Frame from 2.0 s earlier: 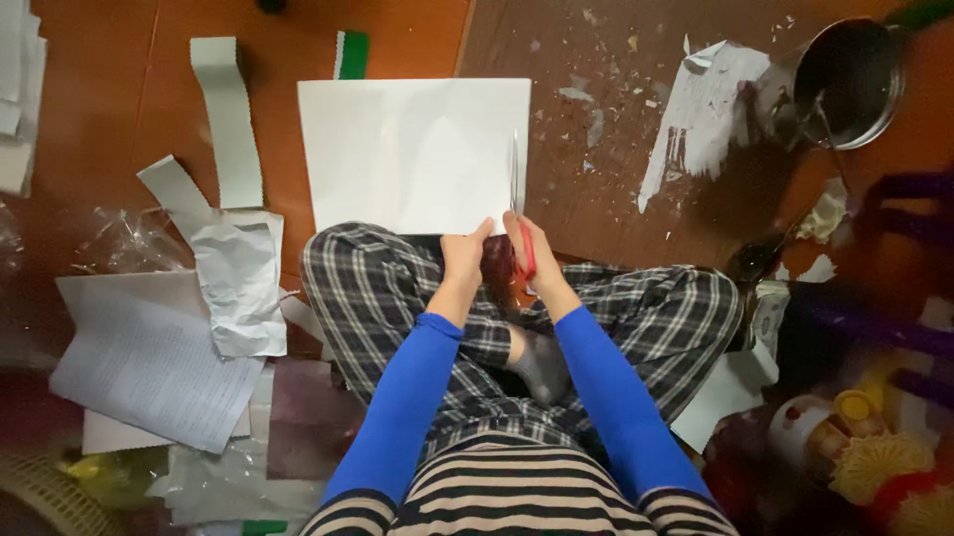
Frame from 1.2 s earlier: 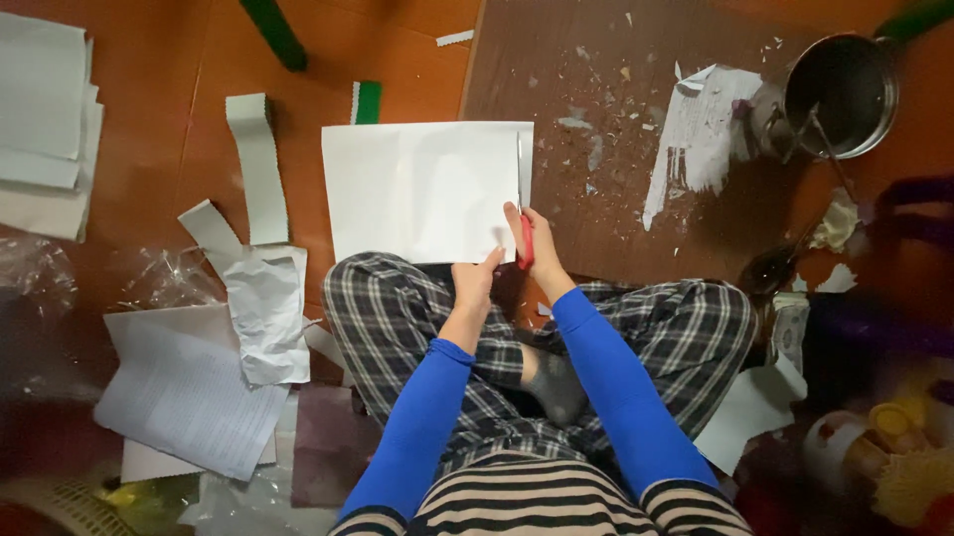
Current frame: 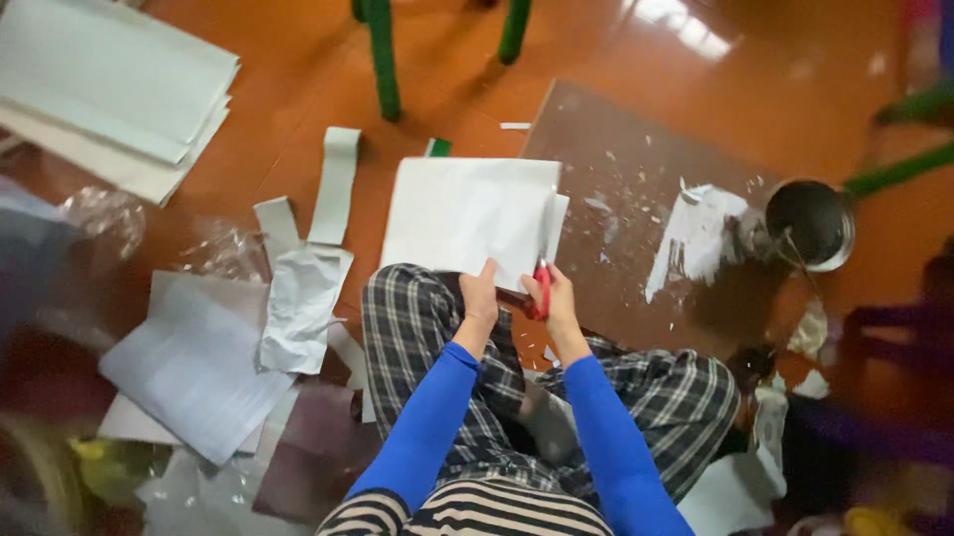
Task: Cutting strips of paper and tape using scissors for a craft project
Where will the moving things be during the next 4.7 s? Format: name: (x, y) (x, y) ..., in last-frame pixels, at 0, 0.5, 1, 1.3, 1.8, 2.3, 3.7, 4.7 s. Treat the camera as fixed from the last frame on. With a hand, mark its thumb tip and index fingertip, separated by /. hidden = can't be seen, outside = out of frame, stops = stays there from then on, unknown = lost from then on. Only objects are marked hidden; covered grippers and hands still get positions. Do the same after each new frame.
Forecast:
red-handled scissors: (541, 264) (600, 337) (588, 336) (581, 332) (604, 334) (598, 342) (533, 474) (524, 483)
white paper sheet: (470, 219) (307, 180) (250, 302) (242, 308) stops
narrow white paper strip: (558, 226) (558, 226) (558, 226) (558, 226) (551, 295) (556, 285) (459, 358) (452, 362)
left hand: (495, 257)/(484, 255) (360, 239)/(333, 219) (263, 357)/(208, 374) (435, 284)/(429, 273) (576, 243)/(588, 203) (568, 228)/(574, 228) (469, 382)/(476, 360) (469, 385)/(471, 374)
right hand: (519, 275)/(532, 271) (581, 347)/(583, 341) (571, 348)/(573, 343) (564, 342)/(564, 338) (589, 337)/(584, 340) (583, 341)/(579, 350) (553, 535)/(506, 466) outside/(498, 477)

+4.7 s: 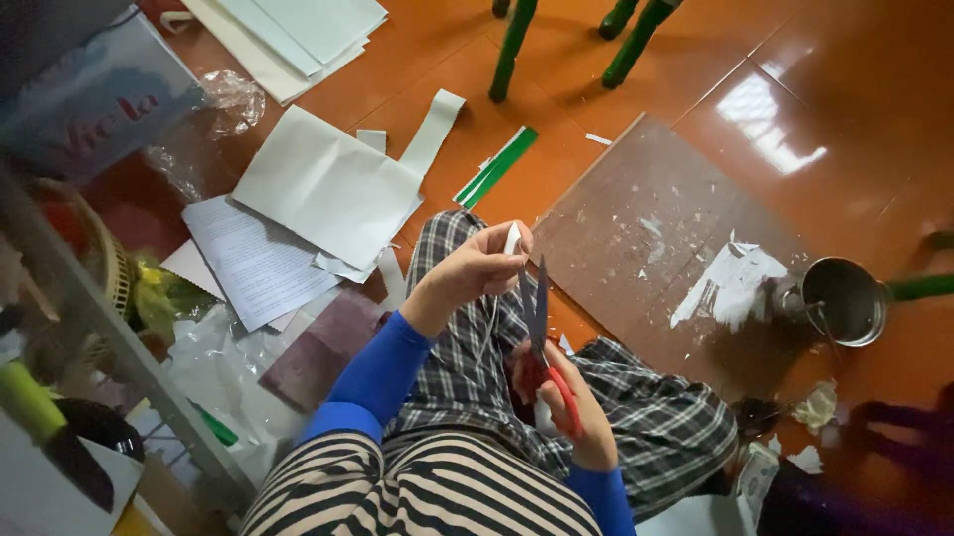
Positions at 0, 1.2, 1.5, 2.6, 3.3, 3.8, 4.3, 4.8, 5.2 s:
red-handled scissors: (541, 351) (562, 340) (566, 340) (544, 343) (524, 338) stops
narrow white paper strip: (508, 250) (542, 301) (547, 302) (504, 175) (523, 221) (518, 236) (518, 264) (513, 271) (516, 295)
left hand: (523, 258)/(527, 252) (559, 294)/(526, 319) (562, 294)/(543, 320) (519, 190)/(536, 205) (515, 215)/(536, 226) (516, 211)/(535, 227) (513, 217)/(532, 232) (509, 212)/(530, 222) (514, 217)/(532, 235)
right hand: (549, 387)/(514, 356) (595, 361)/(537, 352) (592, 363)/(537, 346) (530, 353)/(527, 347) (504, 347)/(509, 335) (504, 346)/(509, 341) (503, 344)/(513, 348) (512, 362)/(512, 342) (509, 345)/(509, 334)

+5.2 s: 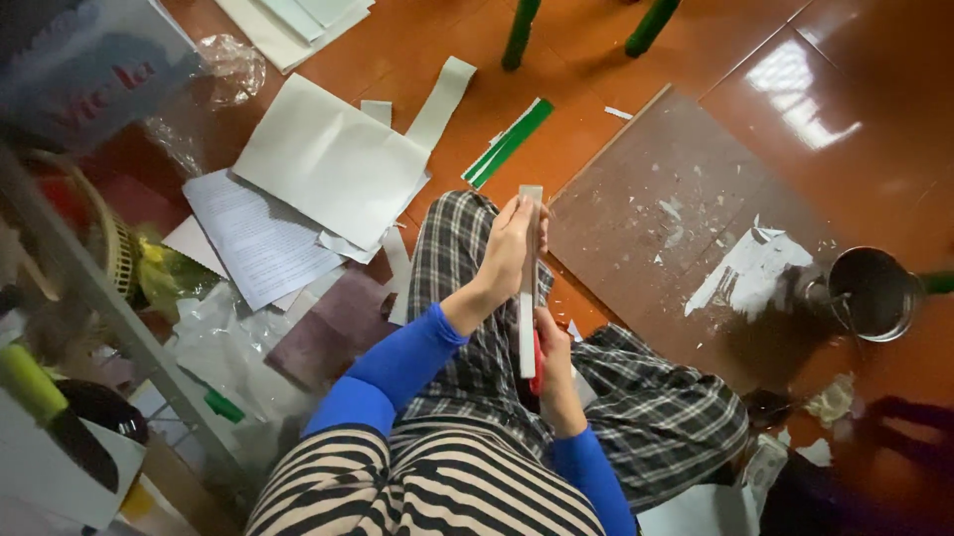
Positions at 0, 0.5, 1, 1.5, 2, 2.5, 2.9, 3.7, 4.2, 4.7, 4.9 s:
red-handled scissors: (537, 325) (545, 327) (557, 326) (558, 318) (587, 314) (621, 317) (623, 316) (597, 309) (557, 336) stops
narrow white paper strip: (528, 280) (541, 290) (551, 308) (552, 300) (588, 258) (615, 276) (619, 274) (584, 236) (496, 167) (505, 176) (509, 179)
left hand: (528, 196)/(547, 216) (546, 209)/(541, 211) (564, 237)/(562, 236) (567, 238)/(560, 245) (579, 278)/(581, 288) (576, 302)/(571, 318) (575, 303)/(568, 317) (565, 237)/(563, 259) (504, 177)/(512, 194) stops
right hand: (519, 329)/(519, 318) (522, 327)/(527, 317) (541, 323)/(536, 312) (545, 330)/(542, 315) (571, 309)/(568, 309) (608, 308)/(601, 312) (607, 308)/(599, 309) (586, 315)/(579, 302) (540, 342)/(536, 329) (540, 339)/(537, 321) (536, 343)/(531, 332)

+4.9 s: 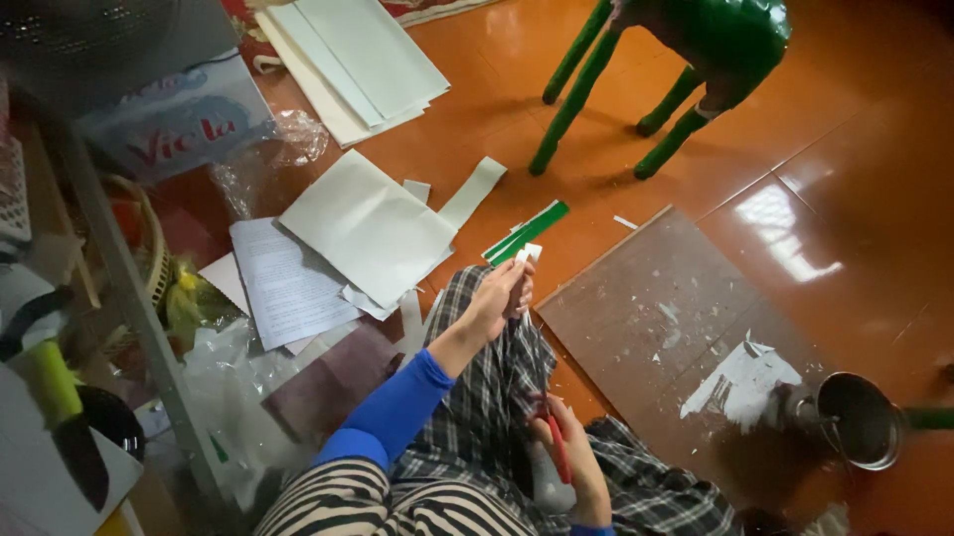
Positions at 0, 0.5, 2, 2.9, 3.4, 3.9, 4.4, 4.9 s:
narrow white paper strip: (528, 261) (523, 266) (540, 279) (544, 284) (546, 287) (542, 269) (540, 269) (548, 289)
left hand: (522, 261)/(528, 277) (521, 266)/(533, 277) (539, 285)/(550, 303) (542, 287)/(553, 299) (533, 285)/(556, 305) (534, 258)/(552, 277) (540, 263)/(551, 280) (549, 263)/(558, 280)
right hand: (533, 419)/(528, 408) (530, 400)/(513, 394) (519, 403)/(518, 388) (514, 408)/(522, 383) (513, 404)/(526, 385) (508, 411)/(526, 397) (513, 403)/(527, 391) (517, 398)/(533, 387)

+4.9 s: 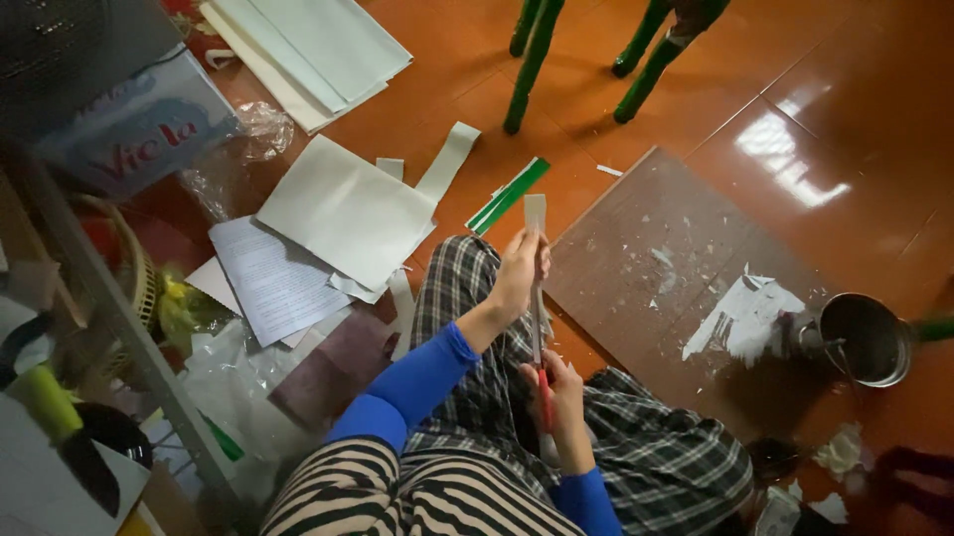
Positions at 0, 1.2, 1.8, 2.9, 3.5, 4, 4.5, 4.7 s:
red-handled scissors: (541, 368) (557, 364) (560, 367) (564, 364) (560, 362) (562, 366) (569, 371) (627, 398)
narrow white paper strip: (537, 253) (564, 299) (567, 302) (570, 319) (565, 339) (569, 334) (563, 310) (572, 299)
left hand: (534, 226)/(546, 242) (566, 281)/(559, 280) (570, 292)/(564, 289) (576, 290)/(575, 287) (574, 296)/(571, 296) (573, 303)/(568, 304) (562, 282)/(561, 277) (541, 273)/(540, 266)
right hand: (520, 365)/(535, 352) (541, 365)/(548, 348) (538, 363)/(546, 353) (542, 361)/(549, 364) (537, 361)/(551, 344) (539, 358)/(550, 356) (550, 374)/(560, 354) (616, 393)/(607, 387)

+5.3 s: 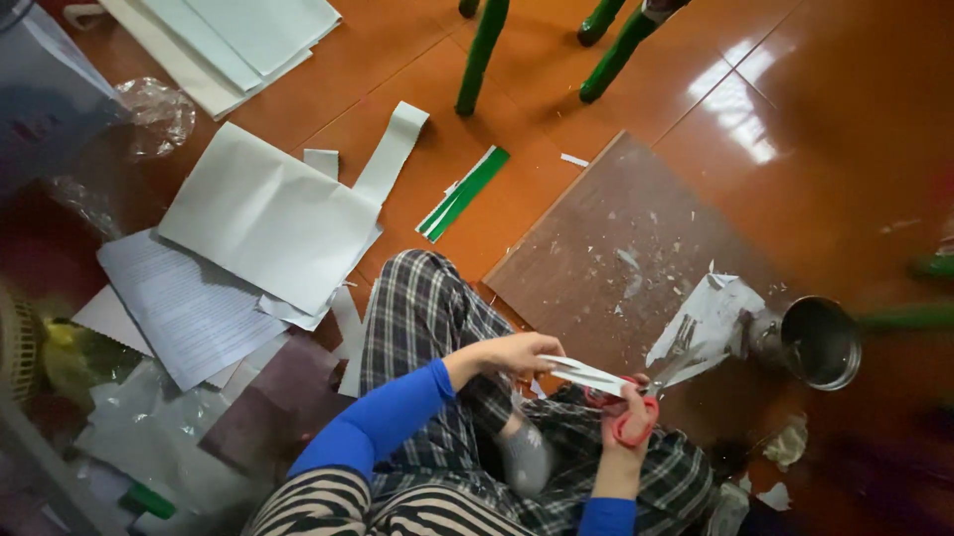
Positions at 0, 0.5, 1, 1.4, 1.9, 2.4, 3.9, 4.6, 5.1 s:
red-handled scissors: (651, 387) (620, 369) (608, 363) (604, 367) (590, 376) (587, 379) (531, 456) (509, 433) (507, 433)
white paper sheet: (270, 216) (270, 216) (270, 216) (270, 216) (267, 221) (269, 217) (421, 297) stops
narrow white paper strip: (584, 375) (455, 143) (448, 159) (419, 201) stops
left hand: (553, 369)/(561, 366) (432, 177)/(433, 173) (437, 176)/(425, 173) (378, 243)/(378, 255) (253, 254)/(271, 271) (252, 240)/(233, 260) (500, 373)/(494, 374) (503, 370)/(492, 375) (499, 364)/(487, 379)
right hand: (626, 385)/(637, 374) (609, 367)/(604, 359) (600, 362)/(590, 354) (598, 363)/(587, 359) (578, 370)/(575, 368) (574, 371)/(570, 371) (515, 467)/(510, 455) (497, 438)/(488, 431) (493, 432)/(492, 454)

